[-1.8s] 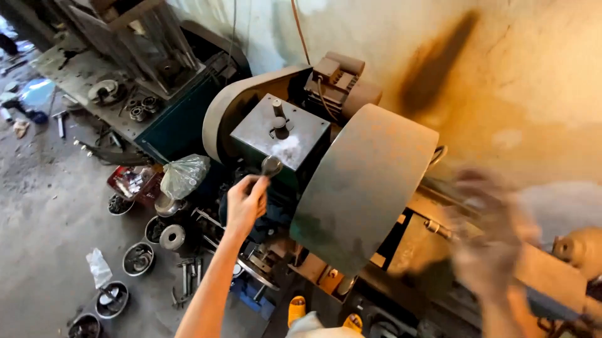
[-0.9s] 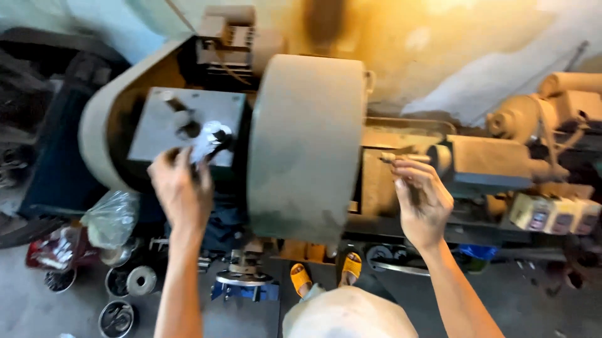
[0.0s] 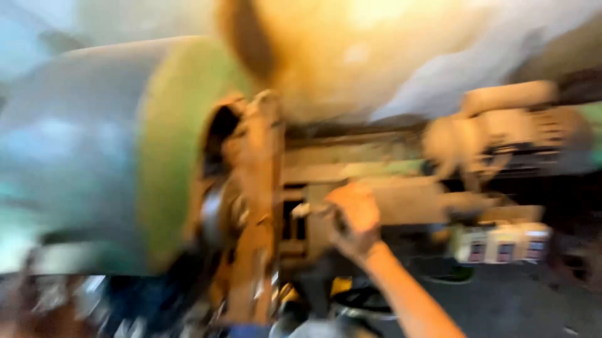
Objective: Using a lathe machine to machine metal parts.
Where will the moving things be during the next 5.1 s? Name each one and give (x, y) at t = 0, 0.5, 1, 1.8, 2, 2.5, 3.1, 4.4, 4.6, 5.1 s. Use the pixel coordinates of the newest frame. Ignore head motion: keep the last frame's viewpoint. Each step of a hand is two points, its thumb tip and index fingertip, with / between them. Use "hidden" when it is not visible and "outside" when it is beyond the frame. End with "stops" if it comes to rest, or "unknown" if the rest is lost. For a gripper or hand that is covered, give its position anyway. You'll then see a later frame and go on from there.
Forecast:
steel connecting rod: hidden hidden hidden (90, 254) (87, 257) (148, 268) (144, 306) (241, 288) (227, 276) (239, 272)
shiny cylindrical crank pin: hidden hidden hidden (99, 226) (96, 231) (152, 262) (148, 286) (92, 231) stops
curved hinged chuck guard: (127, 155) hidden hidden (211, 110) stops

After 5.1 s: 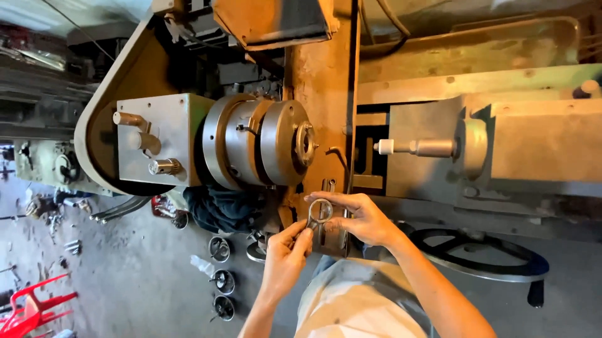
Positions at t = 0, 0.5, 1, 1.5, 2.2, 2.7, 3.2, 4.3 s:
steel connecting rod: (314, 221) (312, 226) (315, 220) (315, 220) (315, 212) (296, 151) (301, 145) (314, 143)
left hand: (308, 235)/(316, 224) (299, 227)/(310, 248) (314, 234)/(306, 220) (313, 234)/(304, 218) (300, 245)/(317, 221) (294, 153)/(293, 147) (304, 149)/(306, 137) (307, 149)/(306, 138)
right hand: (330, 228)/(314, 195) (327, 229)/(311, 198) (331, 228)/(316, 193) (329, 228)/(314, 194) (325, 210)/(323, 215) (335, 175)/(334, 186) (302, 176)/(313, 127) (309, 175)/(316, 120)

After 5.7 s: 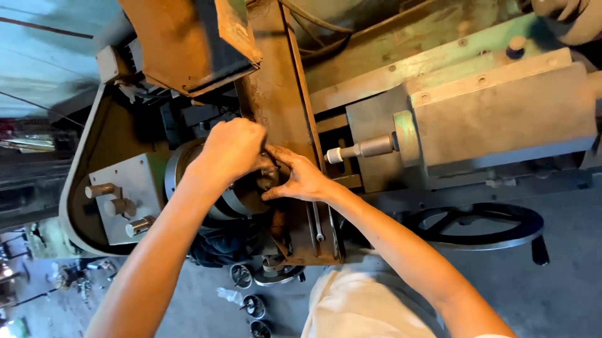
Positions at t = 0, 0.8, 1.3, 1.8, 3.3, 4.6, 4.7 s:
steel connecting rod: (269, 175) (251, 179) (239, 182) (240, 180) hidden (231, 202) (231, 202)
round steel lathe chuck: (229, 183) (229, 183) (229, 183) (229, 183) (229, 183) (240, 175) (240, 175)
small silver wrench: (317, 222) (317, 222) (317, 222) (317, 222) (317, 222) (313, 205) (313, 204)
left hand: (263, 159)/(256, 147) (279, 155)/(275, 152) (277, 178)/(271, 171) (279, 180)/(274, 171) (269, 179)/(265, 155) (192, 173)/(190, 168) (191, 173)/(191, 168)
right hand: (261, 201)/(262, 146) (268, 194)/(263, 154) (271, 196)/(265, 144) (273, 192)/(266, 147) (296, 169)/(300, 169) (336, 198)/(337, 188) (321, 205)/(325, 202)

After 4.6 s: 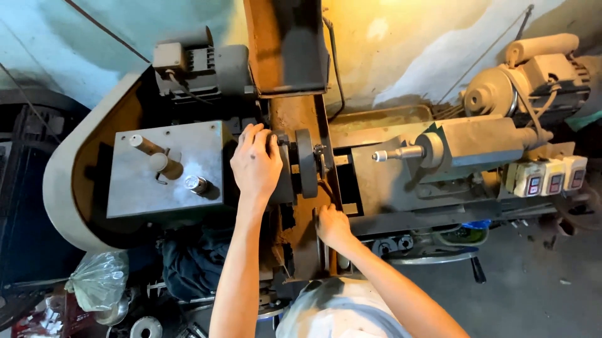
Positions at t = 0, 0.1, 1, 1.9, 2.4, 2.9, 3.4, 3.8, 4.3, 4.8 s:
round steel lathe chuck: (282, 166) (282, 165) (277, 162) (280, 166) (279, 163) (277, 159) (279, 159) (278, 154) stops
small silver wrench: (317, 221) (317, 219) (323, 166) (328, 165) (321, 169) (334, 168) (321, 164) (326, 205) (308, 242) (326, 202)
left hand: (274, 136)/(270, 133) (274, 135)/(270, 133) (261, 134)/(242, 134) (267, 174)/(248, 155) (257, 147)/(238, 140) (265, 180)/(240, 167) (262, 136)/(241, 129) (259, 137)/(238, 129) stops
right hand: (326, 224)/(327, 216) (319, 226)/(323, 222) (331, 190)/(326, 159) (335, 190)/(333, 170) (327, 196)/(323, 176) (333, 187)/(331, 171) (326, 189)/(324, 169) (331, 196)/(333, 193) (315, 239)/(315, 230) (326, 217)/(323, 198)

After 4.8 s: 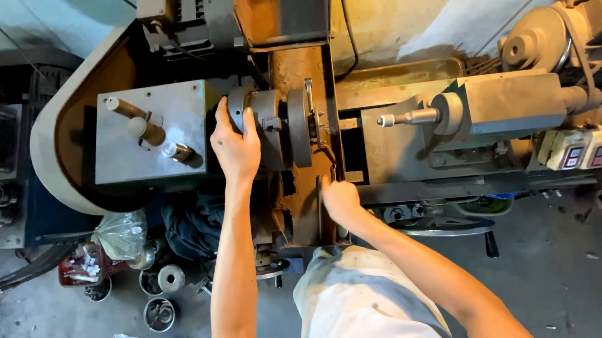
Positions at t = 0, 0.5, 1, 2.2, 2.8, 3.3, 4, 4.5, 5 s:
steel connecting rod: (310, 103) (310, 103) (310, 103) (310, 103) (310, 103) (310, 103) (310, 103) (312, 162) (317, 156)
round steel lathe chuck: (272, 128) (251, 142) (267, 127) (260, 142) (269, 139) (264, 135) (281, 133) (289, 125) (289, 125)
small silver wrench: (333, 177) hidden hidden (348, 187) stops
straight steel bar: (320, 207) (319, 195) (330, 174) (344, 47) (341, 56) (388, 42) (369, 28) (302, 62) (330, 46)
left hand: (246, 109)/(225, 97) (242, 97)/(209, 98) (241, 143)/(225, 135) (237, 92)/(219, 101) (244, 93)/(227, 104) (258, 189)/(236, 180) (250, 110)/(238, 102) (327, 187)/(312, 178) (325, 182)/(315, 177)
right hand: (333, 192)/(331, 172) (325, 197)/(321, 197) (332, 185)/(334, 183) (335, 49)/(342, 61) (327, 58)/(334, 72) (374, 42)/(370, 57) (354, 24)/(354, 48) (291, 76)/(301, 87) (315, 58)/(317, 66)

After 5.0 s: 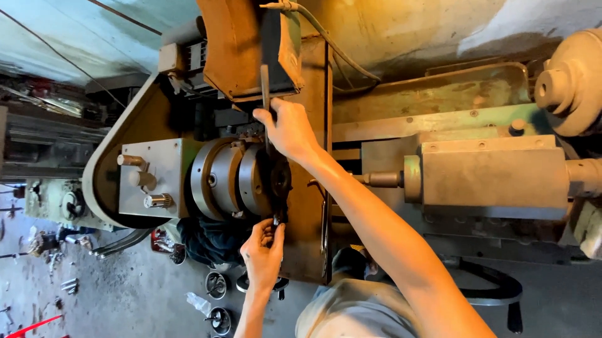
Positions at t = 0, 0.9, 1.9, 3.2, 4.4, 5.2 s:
steel connecting rod: (278, 200) (240, 224) stops
round steel lathe chuck: (237, 179) (262, 178) (285, 167) (258, 181) stops
small silver wrench: (324, 225) (324, 225) (336, 233) (330, 185) (336, 194) (322, 181)
straight steel bar: (266, 108) (317, 252) stops
left hand: (281, 228)/(273, 221) (233, 146)/(218, 137) (250, 136)/(236, 131) (226, 183)/(216, 170) (232, 199)/(212, 187) (223, 178)/(210, 165)
right hand: (258, 117)/(268, 120) (340, 214)/(338, 210) (322, 232)/(317, 238) (321, 192)/(326, 185) (326, 195)/(330, 189) (309, 194)/(311, 185)

